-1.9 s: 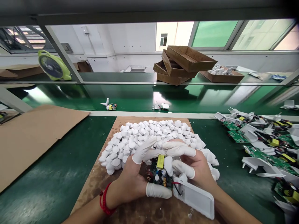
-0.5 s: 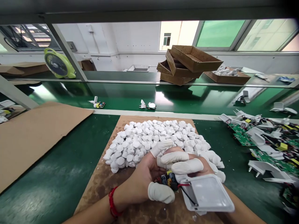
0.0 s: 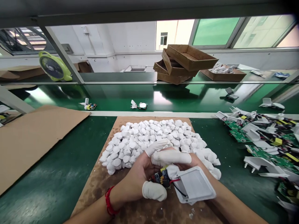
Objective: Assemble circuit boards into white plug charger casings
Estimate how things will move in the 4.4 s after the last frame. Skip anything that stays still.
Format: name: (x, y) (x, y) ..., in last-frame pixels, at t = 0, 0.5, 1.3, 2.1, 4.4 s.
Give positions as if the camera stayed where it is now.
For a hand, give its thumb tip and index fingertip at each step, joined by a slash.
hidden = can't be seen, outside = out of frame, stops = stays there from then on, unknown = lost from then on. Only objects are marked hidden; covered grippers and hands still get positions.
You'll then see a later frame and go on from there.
green circuit board with white plug casing: (166, 176) (165, 175) (167, 157) (212, 124) (131, 89)
left hand: (162, 202)/(166, 141) (164, 199)/(168, 142) (159, 154)/(170, 150) (149, 145)/(153, 145) (153, 151)/(158, 138)

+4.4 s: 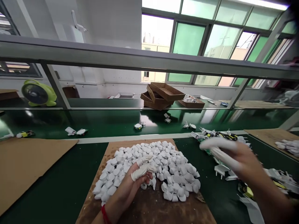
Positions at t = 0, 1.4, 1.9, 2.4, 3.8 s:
green circuit board with white plug casing: hidden hidden (144, 159) (147, 161) (150, 168)

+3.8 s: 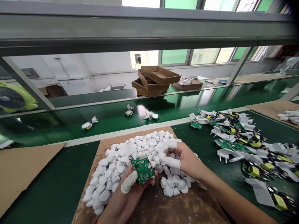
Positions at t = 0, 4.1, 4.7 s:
green circuit board with white plug casing: (143, 169) (145, 174) (147, 183)
round white putty pad: (162, 157) (156, 167) (153, 181)
left hand: (138, 167)/(147, 165) (146, 179)/(147, 160) (155, 211)/(144, 159)
right hand: (160, 160)/(162, 163) (156, 171)/(150, 159) (152, 186)/(145, 158)

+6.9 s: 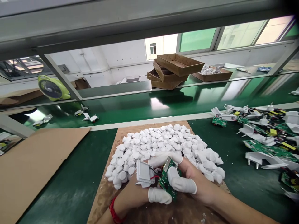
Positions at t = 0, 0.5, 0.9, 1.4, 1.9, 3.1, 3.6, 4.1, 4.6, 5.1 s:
green circuit board with white plug casing: (168, 178) (174, 185) (174, 185) (171, 180) (164, 173) (171, 178) (172, 181) (175, 184) (170, 176) (150, 166)
round white putty pad: (173, 176) (179, 186) (180, 186) (175, 179) (166, 167) (174, 176) (176, 178) (180, 185) (174, 175) (152, 164)
left hand: (175, 199)/(174, 163) (182, 214)/(183, 183) (183, 213)/(188, 169) (181, 208)/(179, 160) (168, 180)/(172, 156) (181, 206)/(176, 162) (175, 194)/(177, 163) (186, 210)/(182, 164) (179, 190)/(178, 156) (141, 166)/(154, 150)
right hand: (172, 185)/(154, 163) (178, 188)/(159, 167) (173, 174)/(154, 171) (171, 171)/(156, 167) (166, 170)/(152, 152) (169, 178)/(154, 162) (172, 191)/(154, 162) (170, 177)/(155, 163) (170, 170)/(155, 165) (178, 149)/(175, 170)

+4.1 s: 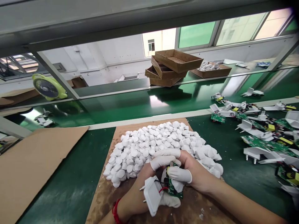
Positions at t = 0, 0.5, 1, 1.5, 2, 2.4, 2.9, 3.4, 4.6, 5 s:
green circuit board with white plug casing: (173, 182) (168, 174) (148, 164) (175, 192) (165, 171) (168, 178) (163, 173) stops
round white putty pad: (178, 183) (172, 173) (149, 162) hidden hidden hidden (168, 181) (168, 181) (168, 179) (168, 178)
left hand: (184, 207)/(180, 161) (177, 187)/(176, 153) (138, 164)/(152, 148) outside/(189, 182) (167, 183)/(166, 162) (169, 192)/(174, 166) (160, 183)/(176, 164) (163, 185)/(175, 162) (162, 186)/(169, 161) (161, 182)/(169, 161)
right hand: (168, 175)/(153, 161) (168, 168)/(153, 163) (176, 146)/(173, 167) (172, 161)/(168, 147) (178, 168)/(171, 154) (177, 174)/(166, 160) (175, 167)/(165, 178) (178, 166)/(167, 173) (168, 161)/(160, 171) (171, 163)/(160, 169)

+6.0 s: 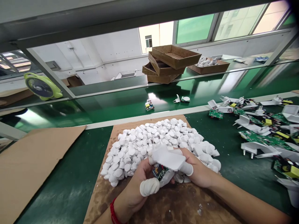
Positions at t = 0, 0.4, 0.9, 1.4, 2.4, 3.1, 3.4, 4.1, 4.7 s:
green circuit board with white plug casing: (162, 171) (163, 173) (163, 176) (164, 178) (163, 178) (152, 162) (153, 161) (155, 161) (157, 162)
round white putty pad: (167, 178) (168, 179) (167, 182) (169, 183) (167, 182) (154, 162) (154, 161) (157, 161) (158, 162)
left hand: (158, 185)/(170, 159) (160, 187)/(169, 160) (162, 198)/(170, 162) (166, 197)/(171, 162) (158, 180)/(177, 173) (146, 155)/(161, 158) (145, 154)/(160, 157) (150, 154)/(162, 158) (153, 154)/(163, 157)
right hand: (168, 165)/(159, 178) (168, 168)/(156, 174) (168, 163)/(151, 157) (170, 169)/(155, 166) (169, 165)/(162, 171) (171, 162)/(166, 163) (176, 165)/(170, 164) (172, 166)/(170, 171) (172, 179)/(172, 174)

